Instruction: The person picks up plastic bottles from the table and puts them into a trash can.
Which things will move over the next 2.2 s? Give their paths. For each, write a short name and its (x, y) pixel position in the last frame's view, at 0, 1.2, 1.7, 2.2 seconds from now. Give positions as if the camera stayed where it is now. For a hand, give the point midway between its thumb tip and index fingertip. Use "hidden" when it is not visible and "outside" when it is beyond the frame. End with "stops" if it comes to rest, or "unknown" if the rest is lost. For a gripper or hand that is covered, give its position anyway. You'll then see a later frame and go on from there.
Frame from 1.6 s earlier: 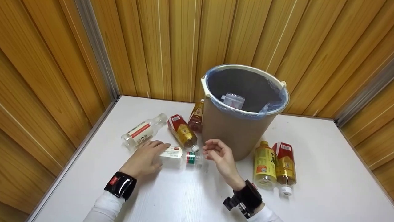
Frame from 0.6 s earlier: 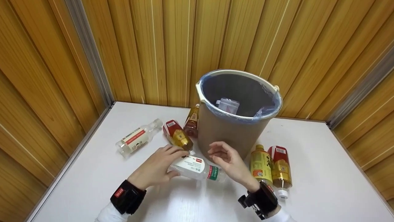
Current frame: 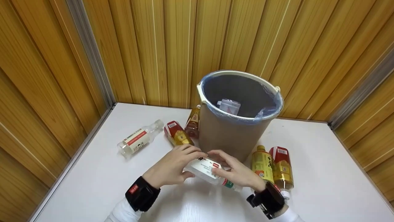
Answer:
clear bottle with white and green labels: (211, 171) (222, 162) (240, 141) (258, 96)
left hand: (204, 168) (210, 150) (209, 118) (223, 120)
right hand: (213, 163) (227, 160) (249, 139) (267, 97)

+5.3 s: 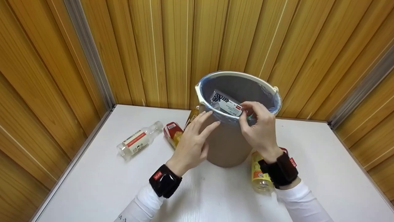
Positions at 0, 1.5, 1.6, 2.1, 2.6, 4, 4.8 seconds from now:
clear bottle with white and orange label: (139, 141) (139, 141) (139, 141) (139, 141) (140, 140) (160, 128) (196, 136)
left hand: (215, 133) (174, 137) (168, 136) (149, 136) (146, 140) (162, 129) (195, 141)
right hand: (246, 111) (204, 141) (201, 142) (192, 145) (192, 148) (198, 148) (212, 138)

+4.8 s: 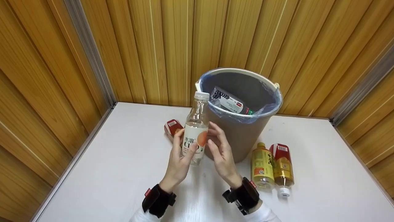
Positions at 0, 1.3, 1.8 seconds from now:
clear bottle with white and orange label: (196, 133) (204, 138) (213, 125)
left hand: (196, 138) (192, 138) (198, 123)
right hand: (213, 135) (211, 139) (223, 124)

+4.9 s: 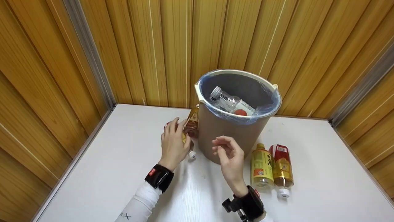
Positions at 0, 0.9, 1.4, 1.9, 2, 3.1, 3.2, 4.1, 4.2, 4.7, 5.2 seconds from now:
red and gold tea bottle: (181, 137) (178, 138) (176, 143) (174, 155) (175, 158) (175, 163) (175, 163) (184, 157) (186, 156) (199, 155) (208, 158)
left hand: (190, 129) (187, 135) (185, 141) (181, 160) (180, 164) (186, 163) (185, 163) (190, 157) (192, 155) (200, 149) (204, 150)
right hand: (220, 145) (212, 154) (213, 156) (213, 157) (213, 157) (215, 156) (216, 157) (222, 157) (221, 156) (220, 150) (220, 150)

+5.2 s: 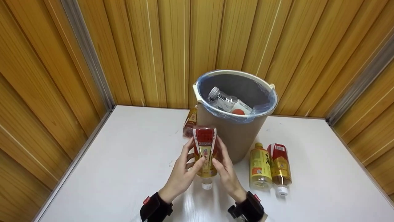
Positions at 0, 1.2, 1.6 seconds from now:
red and gold tea bottle: (206, 154) (215, 154) (223, 144)
left hand: (202, 149) (192, 148) (197, 130)
right hand: (218, 149) (219, 153) (229, 143)

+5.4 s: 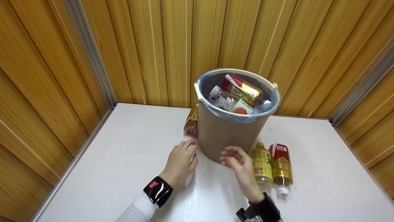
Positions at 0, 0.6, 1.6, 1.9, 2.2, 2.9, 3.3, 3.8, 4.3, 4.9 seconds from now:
red and gold tea bottle: (192, 121) (193, 118) (189, 123) (183, 134) (179, 149) (180, 148) (181, 148) (180, 150) (178, 152) (189, 159)
left hand: (201, 153) (196, 130) (192, 137) (182, 150) (174, 165) (188, 145) (188, 148) (187, 151) (183, 153) (190, 156)
right hand: (230, 155) (222, 158) (220, 162) stops

